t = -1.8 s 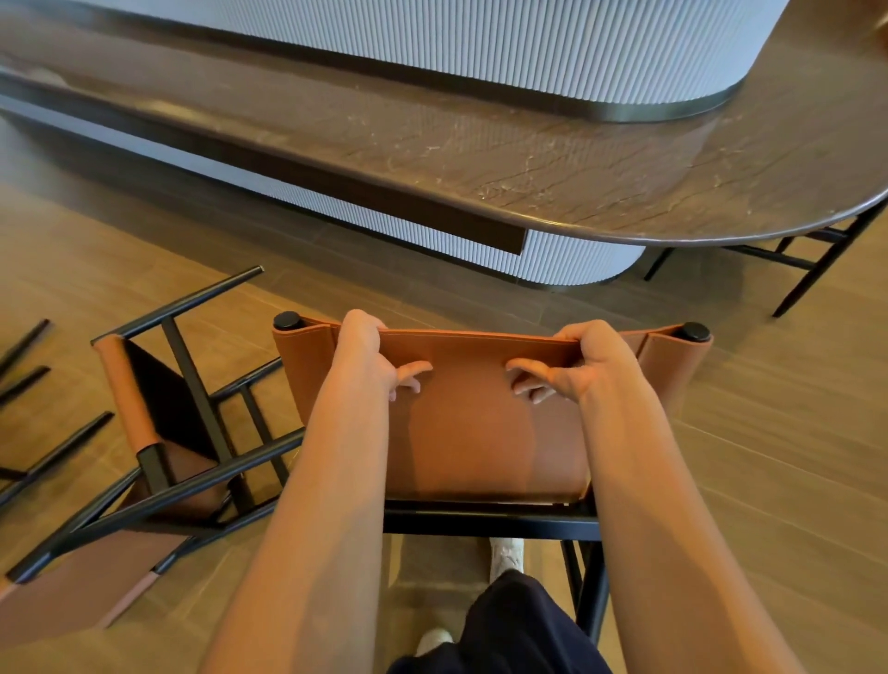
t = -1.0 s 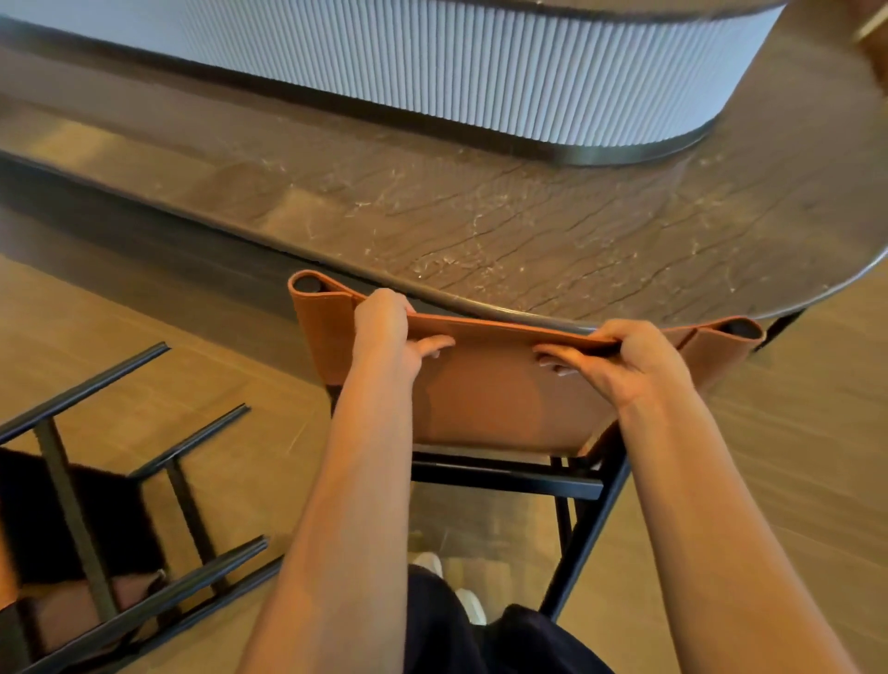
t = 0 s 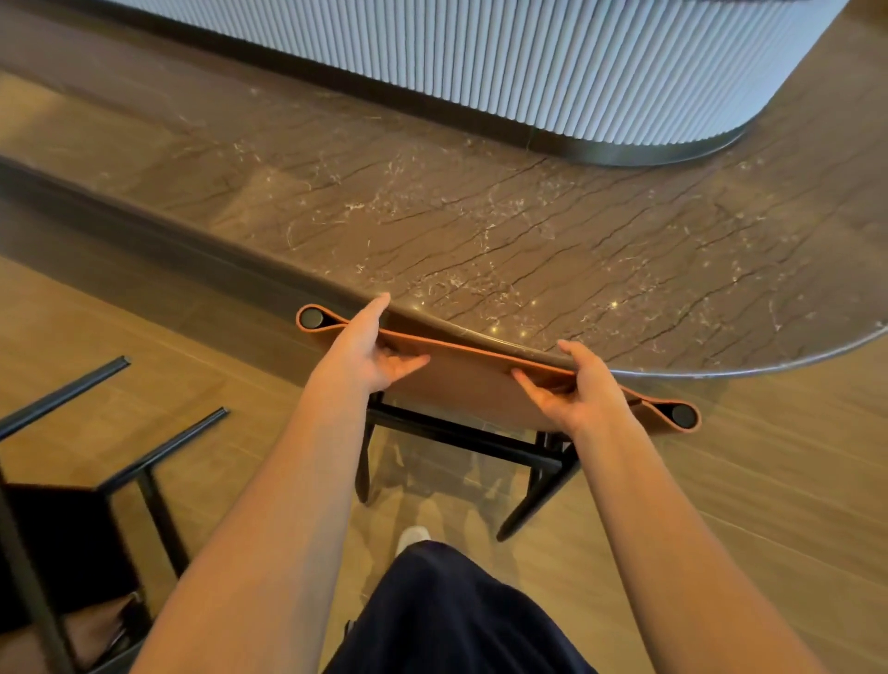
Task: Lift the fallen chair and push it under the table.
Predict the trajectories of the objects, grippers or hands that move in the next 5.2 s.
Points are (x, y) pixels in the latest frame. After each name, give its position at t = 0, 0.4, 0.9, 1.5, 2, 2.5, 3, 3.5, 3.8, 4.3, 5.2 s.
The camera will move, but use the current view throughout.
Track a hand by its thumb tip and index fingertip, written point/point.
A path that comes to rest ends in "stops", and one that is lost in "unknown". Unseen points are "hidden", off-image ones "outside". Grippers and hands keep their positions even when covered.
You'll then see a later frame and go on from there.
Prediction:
tan leather chair with black frame: (472, 396) (461, 403) (465, 389) (455, 368) (420, 347) (412, 345) (416, 365) (408, 378) (396, 353) (387, 357) (399, 383)
left hand: (400, 300)/(401, 321) (400, 350)/(400, 346) (395, 355)/(396, 339) (381, 332)/(382, 318) (351, 313)/(353, 300) (348, 311)/(351, 299) (341, 343)/(343, 330) (336, 347)/(341, 336) (329, 319)/(333, 311) (332, 313)/(337, 309) outside/(54, 626)
right hand: (543, 343)/(546, 351) (540, 391)/(534, 383) (538, 413)/(540, 398) (512, 379)/(516, 362) (475, 352)/(485, 339) (466, 347)/(475, 335) (460, 379)/(468, 367) (451, 383)/(460, 371) (439, 356)/(446, 349) (442, 355)/(447, 349) (251, 551)/(213, 552)

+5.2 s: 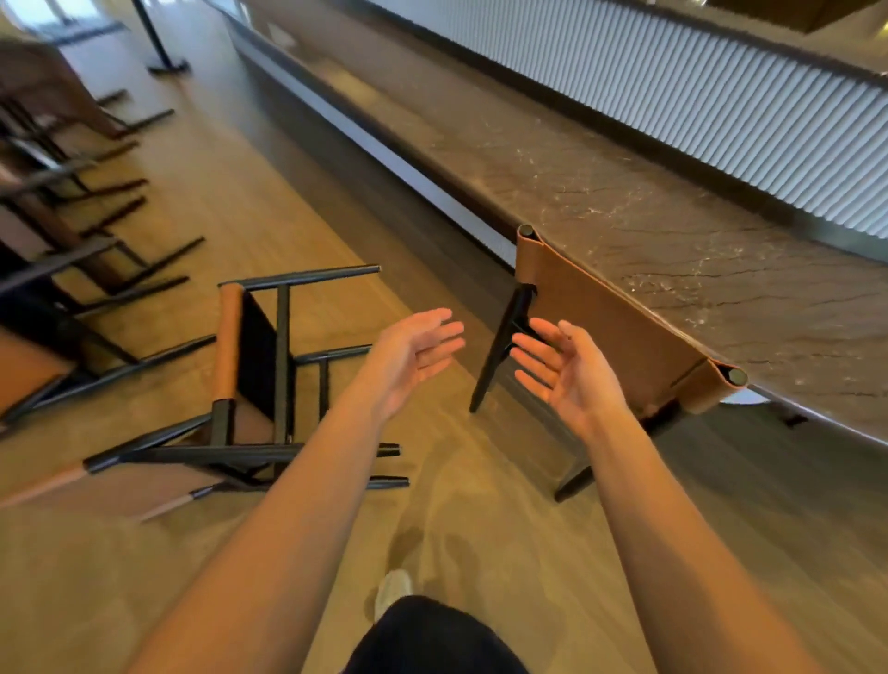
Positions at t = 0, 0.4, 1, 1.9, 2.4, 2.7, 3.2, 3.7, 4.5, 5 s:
tan leather chair with black frame: (250, 410) (250, 410) (250, 410) (250, 410) (243, 419) (251, 421) (246, 392) (253, 344) (313, 298) (331, 288)
left hand: (442, 317)/(455, 313) (150, 406)/(183, 390) outside outside outside outside outside (17, 332)/(38, 322) (157, 198)/(155, 206) (221, 158)/(218, 162)
right hand: (558, 325)/(528, 322) (314, 364)/(288, 372) outside outside (7, 491)/(11, 495) (23, 493)/(34, 495) (15, 433)/(15, 436) (23, 304)/(24, 311) (173, 178)/(181, 194) (262, 152)/(272, 172)

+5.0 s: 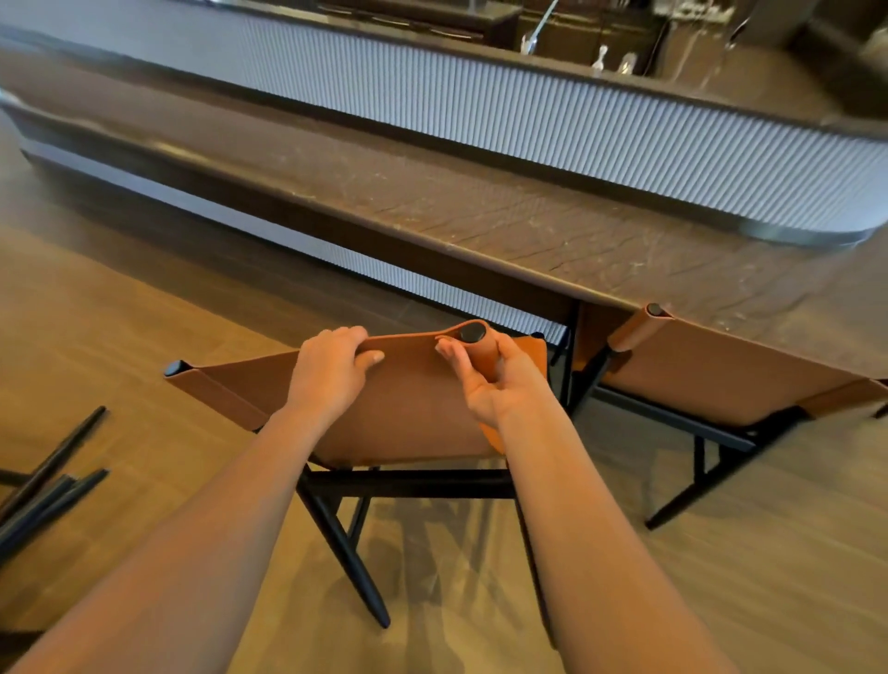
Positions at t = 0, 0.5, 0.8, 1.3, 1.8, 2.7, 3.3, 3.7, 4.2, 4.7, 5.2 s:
tan leather chair with black frame: (409, 424) (436, 415) (445, 414) (484, 415) (483, 424) (464, 466) (461, 505) (462, 502) (462, 460) (460, 417) (459, 400)
left hand: (378, 343)/(372, 348) (422, 304)/(435, 297) (426, 287)/(435, 272) (436, 304)/(464, 364) (471, 371)/(475, 370) (463, 440)/(455, 438) (450, 512)/(459, 525) (454, 525)/(454, 530) (449, 406)/(436, 417) (451, 316)/(453, 321) (444, 278)/(442, 286)
right hand: (480, 327)/(465, 342) (487, 276)/(481, 320) (480, 283)/(493, 296) (570, 305)/(570, 301) (590, 348)/(604, 344) (587, 441)/(587, 426) (605, 513)/(587, 514) (580, 531)/(570, 513) (559, 418)/(558, 410) (542, 319)/(540, 318) (538, 285)/(528, 285)

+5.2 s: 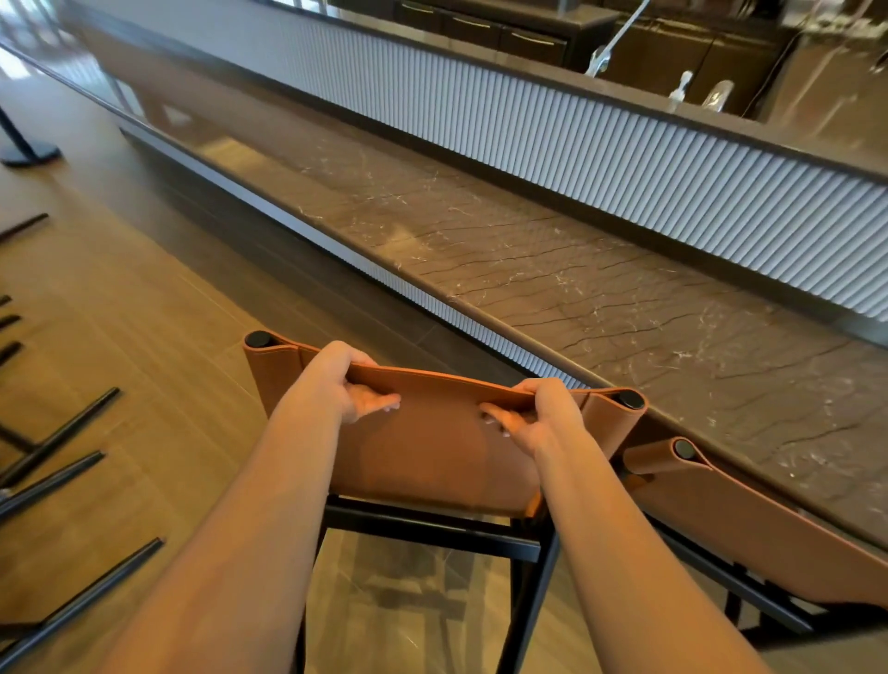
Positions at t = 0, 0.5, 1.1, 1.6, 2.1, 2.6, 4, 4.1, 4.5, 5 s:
tan leather chair with black frame: (437, 472) (442, 444) (447, 422) (470, 380) (513, 348) (490, 379) (482, 379) (482, 380) (479, 380) (487, 378)
left hand: (381, 377)/(386, 381) (392, 339)/(391, 348) (404, 300)/(407, 301) (439, 262)/(445, 264) (483, 245)/(486, 235) (456, 292)/(457, 294) (434, 314)/(444, 314) (436, 313)/(445, 313) (439, 311)/(446, 319) (422, 310)/(435, 314)
right hand: (507, 402)/(503, 393) (517, 363)/(506, 362) (519, 326)/(509, 321) (544, 294)/(544, 284) (581, 296)/(587, 283) (536, 351)/(546, 354) (515, 371)/(525, 366) (516, 368)/(527, 364) (519, 366)/(526, 368) (526, 363)/(518, 368)

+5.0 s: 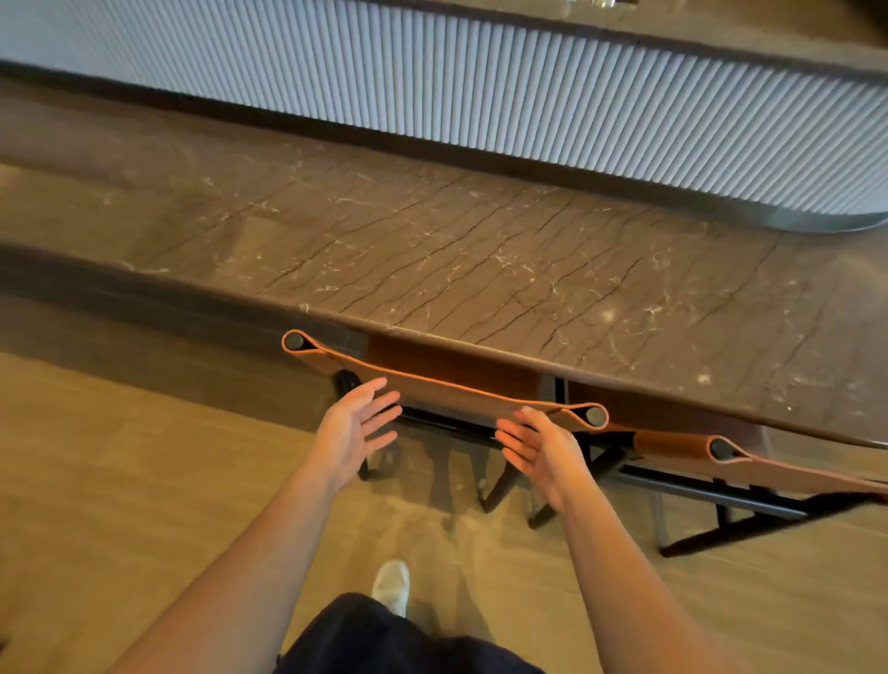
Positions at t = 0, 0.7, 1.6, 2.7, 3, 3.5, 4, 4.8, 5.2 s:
left hand: (371, 390)/(386, 383) outside unknown
right hand: (521, 410)/(510, 412) (418, 641)/(390, 646) unknown

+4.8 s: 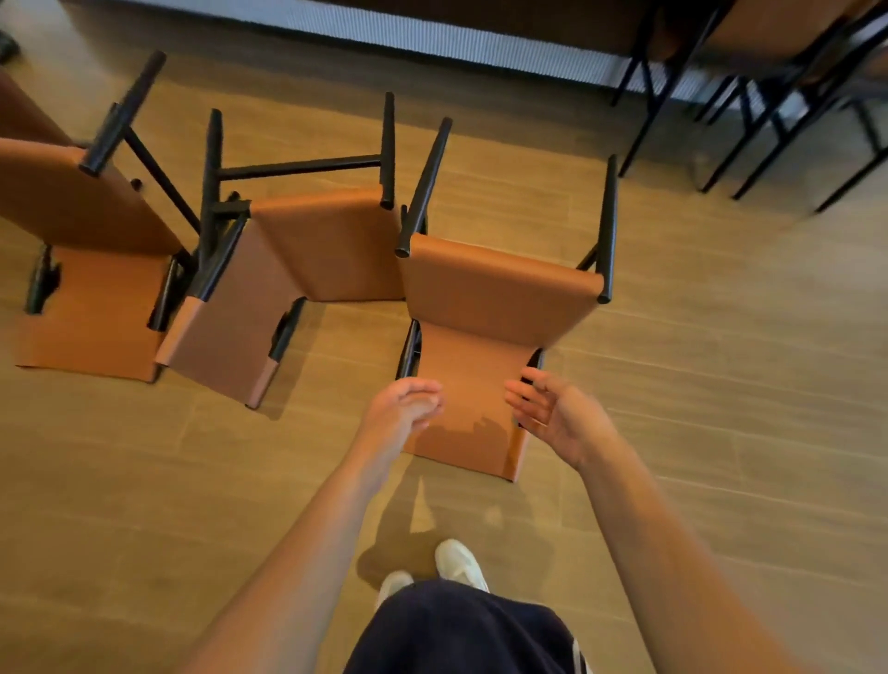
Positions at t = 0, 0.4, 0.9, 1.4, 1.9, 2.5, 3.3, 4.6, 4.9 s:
tan leather chair with black frame: (486, 333) (486, 333) (486, 333) (486, 333) (486, 333) (486, 333) (480, 335) (488, 318) (497, 284)
left hand: (432, 391)/(442, 385) (442, 385)/(451, 383) (448, 410)/(454, 410) (444, 417)/(449, 417) (442, 423)/(447, 419) (437, 439)/(439, 417) (429, 449)/(438, 429) (428, 442)/(455, 418) (438, 387)/(468, 368)
right hand: (534, 384)/(517, 371) (508, 387)/(500, 372) (477, 419)/(475, 409) (466, 425)/(463, 419) (465, 426)/(463, 420) (457, 443)/(462, 423) (456, 455)/(453, 433) (493, 457)/(472, 422) (513, 400)/(495, 371)

